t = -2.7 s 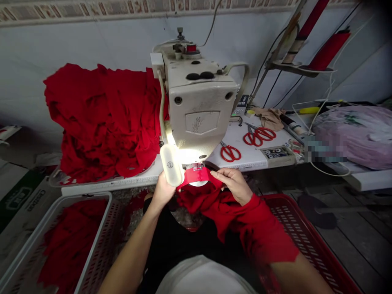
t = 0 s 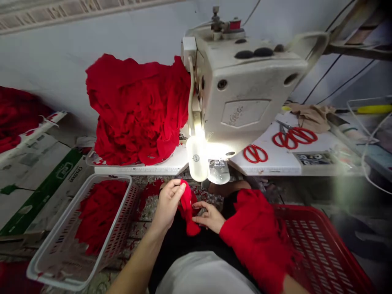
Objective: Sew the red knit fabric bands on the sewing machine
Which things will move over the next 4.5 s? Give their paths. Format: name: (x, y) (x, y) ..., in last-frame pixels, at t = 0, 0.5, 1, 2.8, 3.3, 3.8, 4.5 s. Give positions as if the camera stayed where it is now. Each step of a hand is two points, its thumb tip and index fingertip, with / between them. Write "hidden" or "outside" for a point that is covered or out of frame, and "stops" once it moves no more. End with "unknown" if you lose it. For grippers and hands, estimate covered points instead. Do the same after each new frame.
red knit fabric piece: (189, 209) (188, 206) (202, 207) (217, 195) (221, 188) (217, 184) (215, 196)
left hand: (185, 183)/(185, 185) (182, 186)/(183, 182) (199, 193)/(202, 193) (209, 178)/(207, 185) unknown
right hand: (192, 218)/(193, 206) (191, 220)/(197, 215) (207, 201)/(202, 203) (233, 178)/(231, 183) (240, 164)/(238, 170) (237, 173)/(235, 176) (217, 198)/(213, 202)

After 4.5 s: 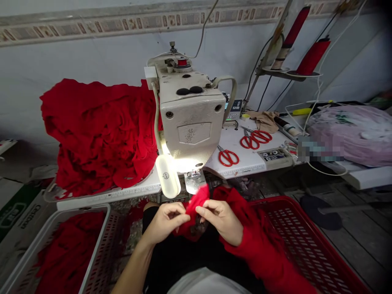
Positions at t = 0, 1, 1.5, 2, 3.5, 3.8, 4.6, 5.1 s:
red knit fabric piece: (196, 208) (196, 215) (199, 202) (198, 193) (218, 205) (195, 224) (198, 205) (198, 200)
left hand: (190, 214)/(187, 220) (186, 201)/(191, 202) unknown
right hand: (196, 210)/(195, 214) (204, 200)/(205, 206) (209, 178)/(211, 182) (213, 180)/(214, 187) (231, 176)/(230, 178) (200, 215)/(195, 208) (204, 190)/(207, 196) (208, 174)/(211, 179)

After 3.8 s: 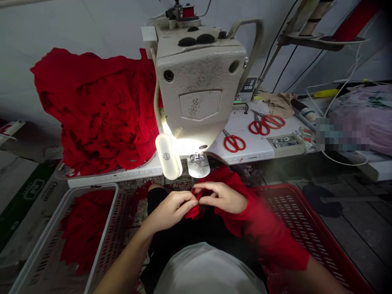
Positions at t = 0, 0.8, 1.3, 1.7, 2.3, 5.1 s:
red knit fabric piece: (196, 206) (199, 189) (200, 184) (201, 176) (188, 182) (180, 192)
left hand: (196, 201)/(195, 211) (190, 176)/(191, 181) unknown
right hand: (202, 198)/(197, 191) (207, 174)/(210, 180) (212, 158)/(214, 164) (215, 162)/(217, 170) (199, 190)/(199, 191) (184, 186)/(181, 190)

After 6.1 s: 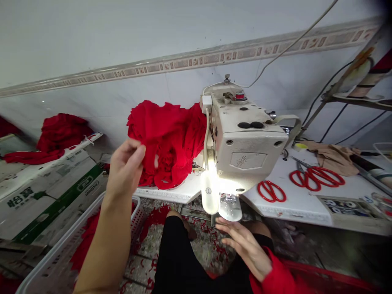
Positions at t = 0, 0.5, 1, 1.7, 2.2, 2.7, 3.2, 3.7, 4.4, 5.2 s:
red knit fabric piece: hidden (198, 239) (221, 243) (224, 250) (225, 245) (230, 236) (232, 226) (229, 220) (229, 236) (231, 247)
right hand: (234, 229)/(225, 221) (208, 251)/(206, 234) (218, 257)/(220, 258) (237, 236)/(237, 245) (237, 233)/(238, 243) (243, 219)/(242, 226) (248, 202)/(247, 209) (250, 210)/(249, 215) (226, 238)/(227, 249) (239, 235)/(237, 241)

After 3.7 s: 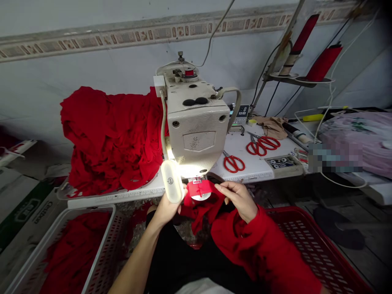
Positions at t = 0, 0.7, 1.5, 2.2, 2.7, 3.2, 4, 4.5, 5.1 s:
red knit fabric piece: (201, 200) (201, 215) (204, 224) (203, 206) (202, 201) (194, 210) (207, 216) (200, 231) (199, 211)
right hand: (217, 186)/(217, 190) (198, 218)/(201, 226) (209, 211)/(209, 216) (213, 184)/(214, 190) (217, 187)/(217, 191) (185, 258)/(183, 251) (224, 192)/(224, 192) (206, 217)/(207, 224) (209, 195)/(211, 201)

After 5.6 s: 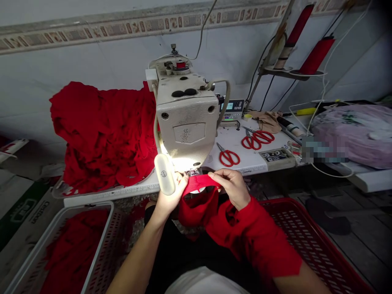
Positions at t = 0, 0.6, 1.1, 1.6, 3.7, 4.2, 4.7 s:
red knit fabric piece: (198, 198) (192, 194) (189, 199) (206, 239) (183, 209) hidden hidden
right hand: (209, 173)/(211, 179) (217, 188)/(214, 188) (193, 211)/(192, 205) (200, 243)/(210, 244) (193, 201)/(190, 203) unknown

